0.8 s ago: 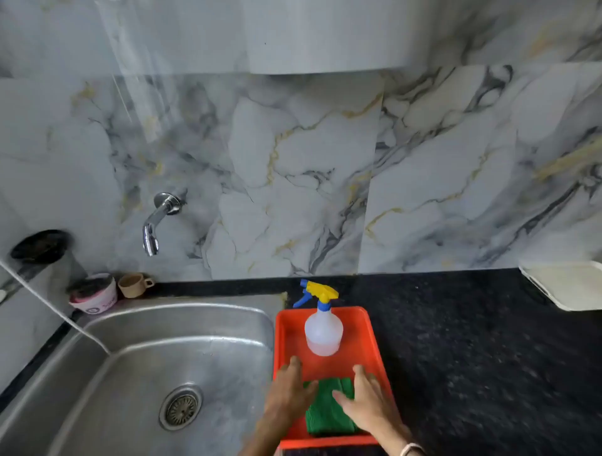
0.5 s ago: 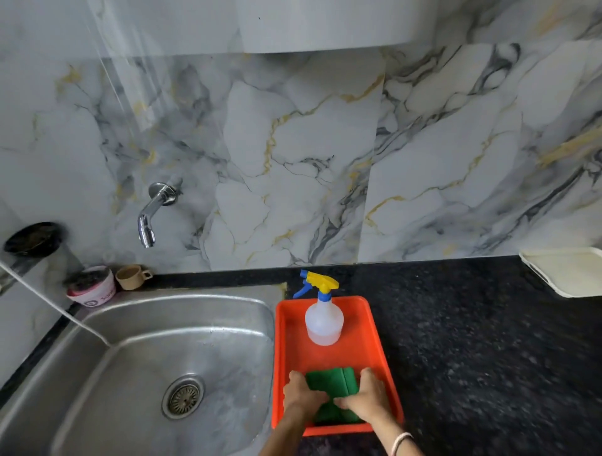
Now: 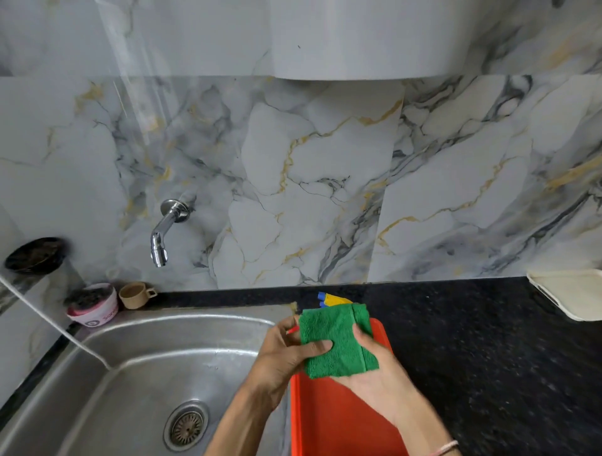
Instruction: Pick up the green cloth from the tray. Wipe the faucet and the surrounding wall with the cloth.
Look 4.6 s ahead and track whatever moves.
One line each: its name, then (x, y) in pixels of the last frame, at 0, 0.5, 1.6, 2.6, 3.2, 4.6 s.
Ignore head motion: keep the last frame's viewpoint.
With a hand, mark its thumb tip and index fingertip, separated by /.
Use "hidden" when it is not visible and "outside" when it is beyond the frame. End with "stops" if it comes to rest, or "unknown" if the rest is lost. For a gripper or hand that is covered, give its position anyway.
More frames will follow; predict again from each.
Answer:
green cloth: (337, 340) (237, 282) (164, 247) (146, 222) (150, 253) (152, 241)
left hand: (332, 352)/(321, 324) (185, 245)/(176, 238) (135, 169)/(119, 142) (135, 170)/(119, 142) (133, 170)/(118, 143) (129, 175)/(116, 150)
right hand: (337, 329)/(323, 323) (243, 278)/(234, 272) (167, 250)/(171, 251) (140, 212)/(160, 204) (154, 273)/(140, 239) (138, 270)/(147, 227)

